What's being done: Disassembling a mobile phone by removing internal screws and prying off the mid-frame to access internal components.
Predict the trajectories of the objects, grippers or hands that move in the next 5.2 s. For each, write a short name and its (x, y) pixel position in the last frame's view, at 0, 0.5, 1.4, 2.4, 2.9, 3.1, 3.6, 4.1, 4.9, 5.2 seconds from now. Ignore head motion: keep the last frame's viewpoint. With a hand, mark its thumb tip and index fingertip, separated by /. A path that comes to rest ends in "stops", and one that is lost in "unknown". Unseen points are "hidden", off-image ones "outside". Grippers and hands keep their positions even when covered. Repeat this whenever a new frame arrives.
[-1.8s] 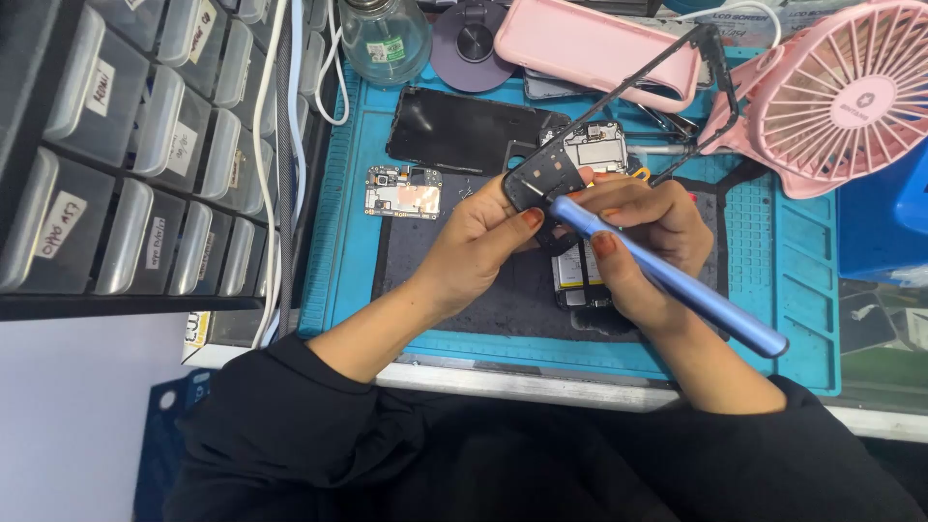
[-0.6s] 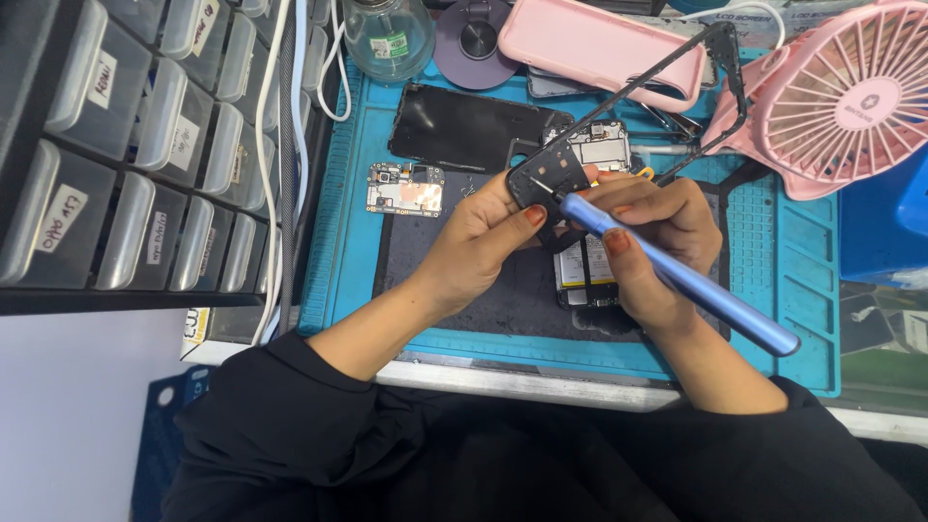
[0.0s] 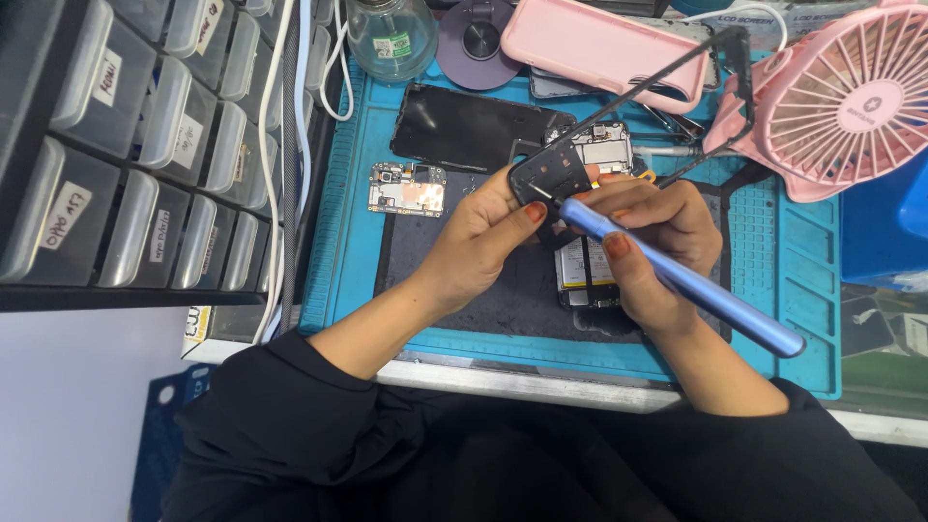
blue pen-shaped rotary tool: (674, 273) (713, 239) (635, 242) (646, 232) (675, 230) (700, 226) (684, 227) (670, 275) stops
black plastic phone mid-frame: (558, 168) (528, 195) (537, 211) (533, 199) (547, 189) (557, 182) (541, 179) (537, 187) stops
left hand: (550, 198)/(575, 163) (506, 174)/(528, 134) (510, 157)/(513, 154) (435, 131)/(458, 144) (498, 155)/(495, 196) (514, 180)/(538, 190) (543, 171)/(576, 194) (540, 172)/(571, 196) (545, 177)/(577, 202) (545, 179)/(577, 203)
right hand: (603, 232)/(619, 224) (670, 183)/(688, 164) (606, 191)/(588, 177) (620, 186)/(603, 172) (633, 182)/(632, 166) (648, 173)/(658, 157) (634, 177)/(639, 138) (604, 223)/(621, 187) stops

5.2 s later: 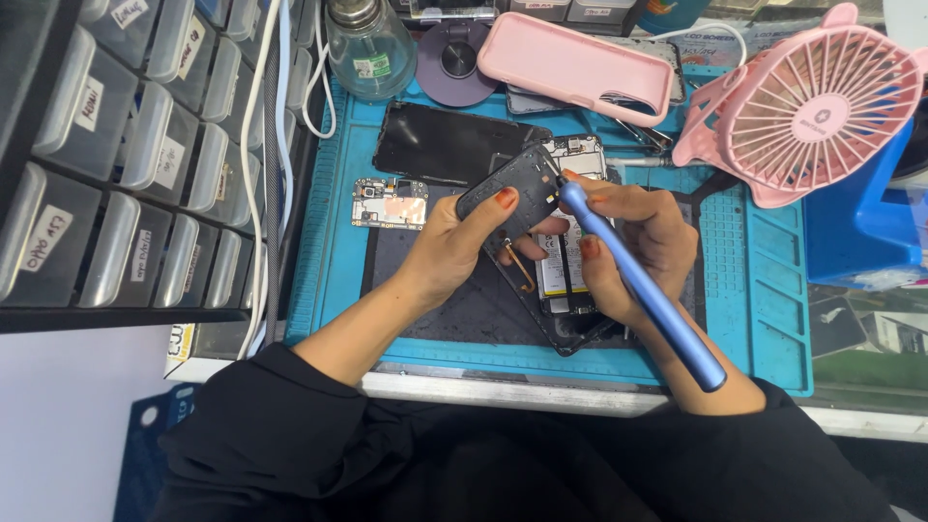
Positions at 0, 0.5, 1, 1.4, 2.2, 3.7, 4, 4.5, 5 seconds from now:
blue pen-shaped rotary tool: (639, 281) (639, 281) (635, 280) (635, 278) (632, 283) (630, 285) (627, 286) stops
right hand: (579, 234)/(590, 202) (580, 233)/(592, 203) (578, 232)/(589, 200) (582, 228)/(594, 199) (577, 233)/(592, 206) (566, 242)/(580, 215) (566, 241)/(578, 215) (568, 239)/(582, 214) (560, 243)/(569, 219)

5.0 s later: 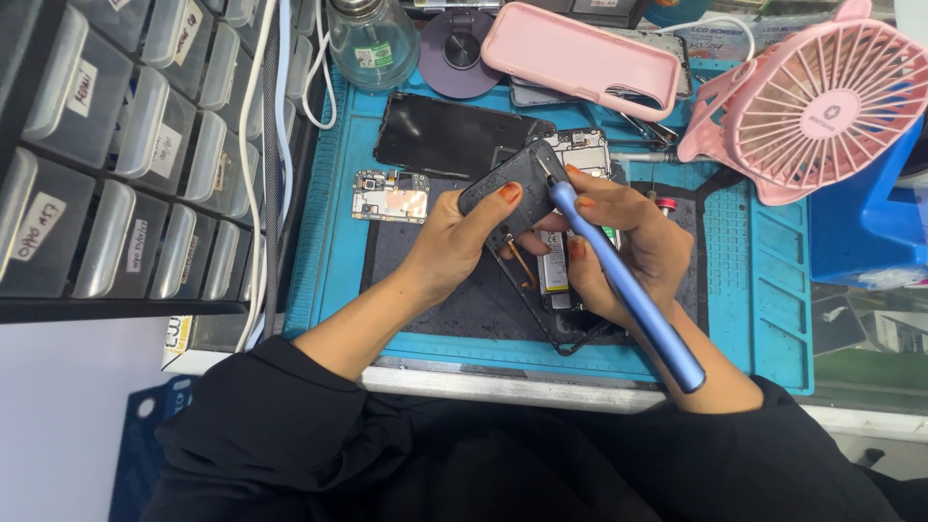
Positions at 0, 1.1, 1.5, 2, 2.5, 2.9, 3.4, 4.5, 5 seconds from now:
blue pen-shaped rotary tool: (625, 281) (619, 283) (622, 284) (618, 285) (618, 286) (619, 285) (619, 284) (638, 243) (588, 266)
black plastic phone mid-frame: (516, 196) (515, 196) (517, 195) (516, 197) (516, 196) (517, 196) (517, 197) (527, 249) (520, 258)
left hand: (527, 189)/(555, 224) (527, 189)/(553, 229) (529, 191)/(555, 230) (524, 192)/(550, 229) (524, 191)/(551, 228) (526, 190)/(552, 226) (528, 188)/(552, 225) (542, 236)/(537, 273) (536, 238)/(515, 264)
right hand: (564, 238)/(573, 214) (561, 239)/(567, 217) (561, 239)/(567, 216) (561, 241)/(568, 219) (559, 241)/(565, 216) (564, 242)/(569, 218) (563, 239)/(569, 216) (566, 211)/(571, 184) (567, 225)/(550, 226)

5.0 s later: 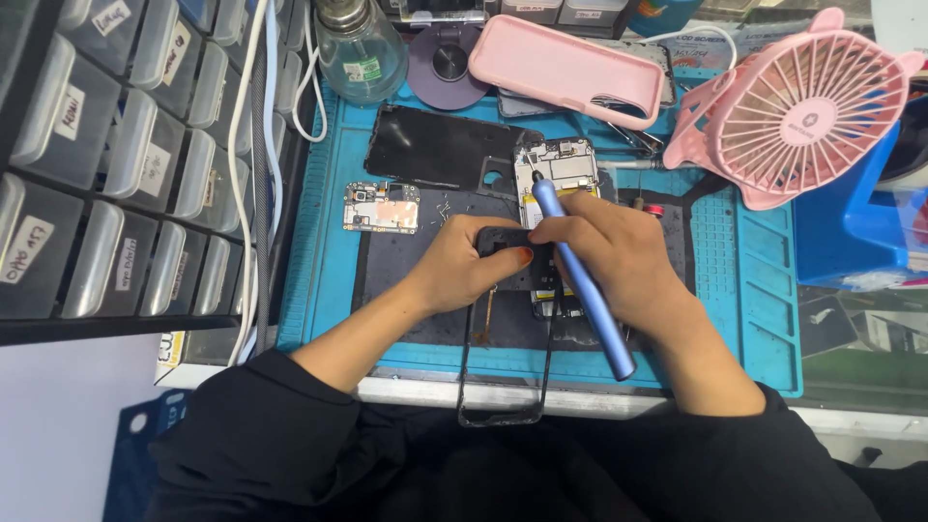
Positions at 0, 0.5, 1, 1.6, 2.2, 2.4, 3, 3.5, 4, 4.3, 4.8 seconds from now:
blue pen-shaped rotary tool: (580, 274) (589, 272) (606, 282) (580, 309) (575, 306) (576, 307) (576, 308) (577, 308) (584, 309) stops
black plastic phone mid-frame: (513, 267) (516, 261) (504, 216) stops
left hand: (528, 246)/(508, 273) (522, 240)/(509, 266) (519, 191)/(511, 224) (509, 190)/(506, 226) (512, 192)/(505, 231) (511, 190)/(507, 232) (514, 193)/(504, 236) stops
right hand: (558, 234)/(541, 235) (561, 237)/(556, 228) (551, 245)/(573, 205) (533, 255)/(545, 243) stops

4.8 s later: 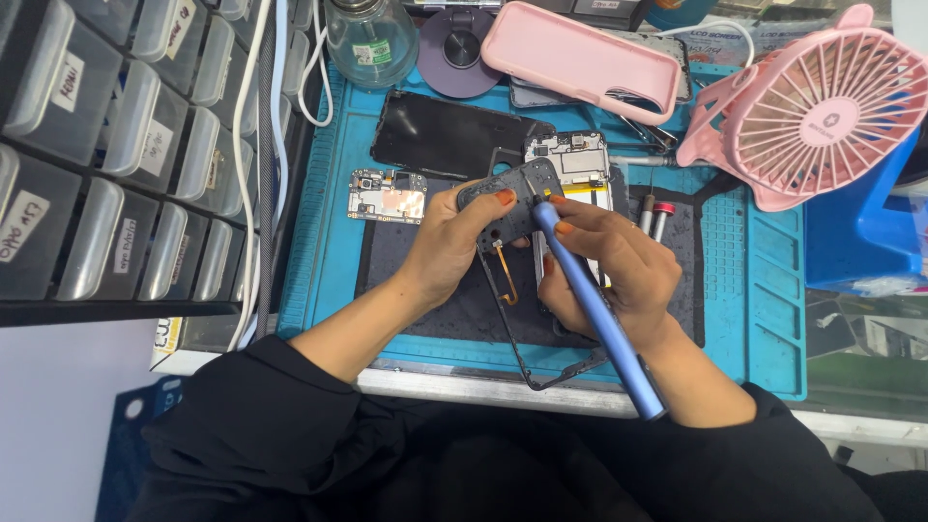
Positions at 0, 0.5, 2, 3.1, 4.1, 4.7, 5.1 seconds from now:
blue pen-shaped rotary tool: (596, 306) (596, 305) (600, 307) (599, 308) (608, 306) (626, 305) (655, 244)
black plastic phone mid-frame: (510, 209) (510, 208) (515, 208) (518, 205) (518, 205) (520, 204) (505, 168)
left hand: (533, 185)/(517, 229) (533, 185)/(517, 229) (517, 200)/(517, 226) (535, 211)/(541, 221) (526, 213)/(529, 228) (532, 207)/(530, 227) (479, 155)/(519, 186)
right hand: (542, 253)/(556, 237) (542, 253)/(555, 238) (544, 262)/(554, 239) (540, 263)/(554, 242) (550, 254)/(563, 236) (576, 255)/(595, 226) (593, 197)/(601, 167)

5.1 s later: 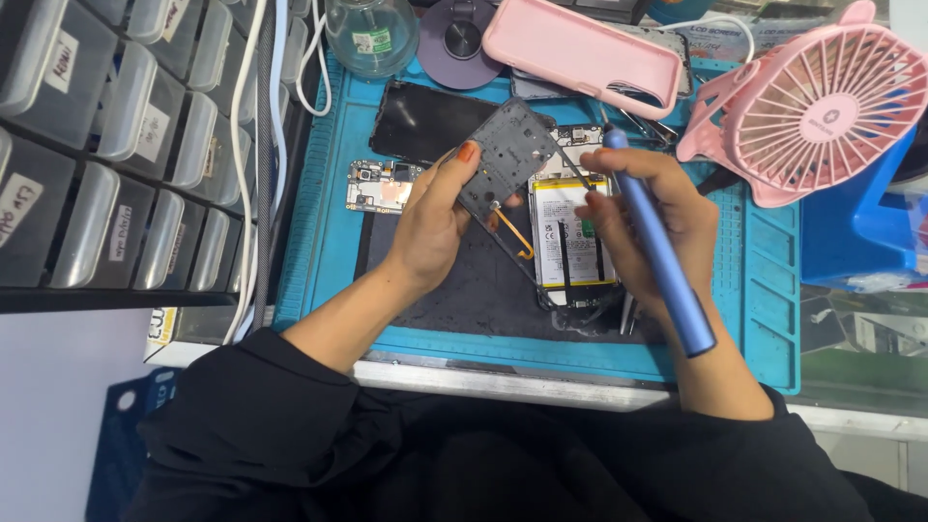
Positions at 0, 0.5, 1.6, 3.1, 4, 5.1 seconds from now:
blue pen-shaped rotary tool: (655, 238) (662, 262) (630, 271) (608, 192) (631, 242) (726, 225)
black plastic phone mid-frame: (506, 160) (519, 231) (508, 225) (527, 212) (527, 212) (520, 224)
left hand: (480, 146)/(520, 178) (540, 219)/(548, 223) (537, 203)/(542, 213) (589, 288)/(561, 297) (560, 239)/(556, 234) (528, 213)/(534, 215)
right hand: (594, 190)/(602, 160) (611, 204)/(585, 196) (592, 203)/(569, 217) (621, 158)/(587, 151) (590, 205)/(594, 168) (627, 182)/(592, 208)

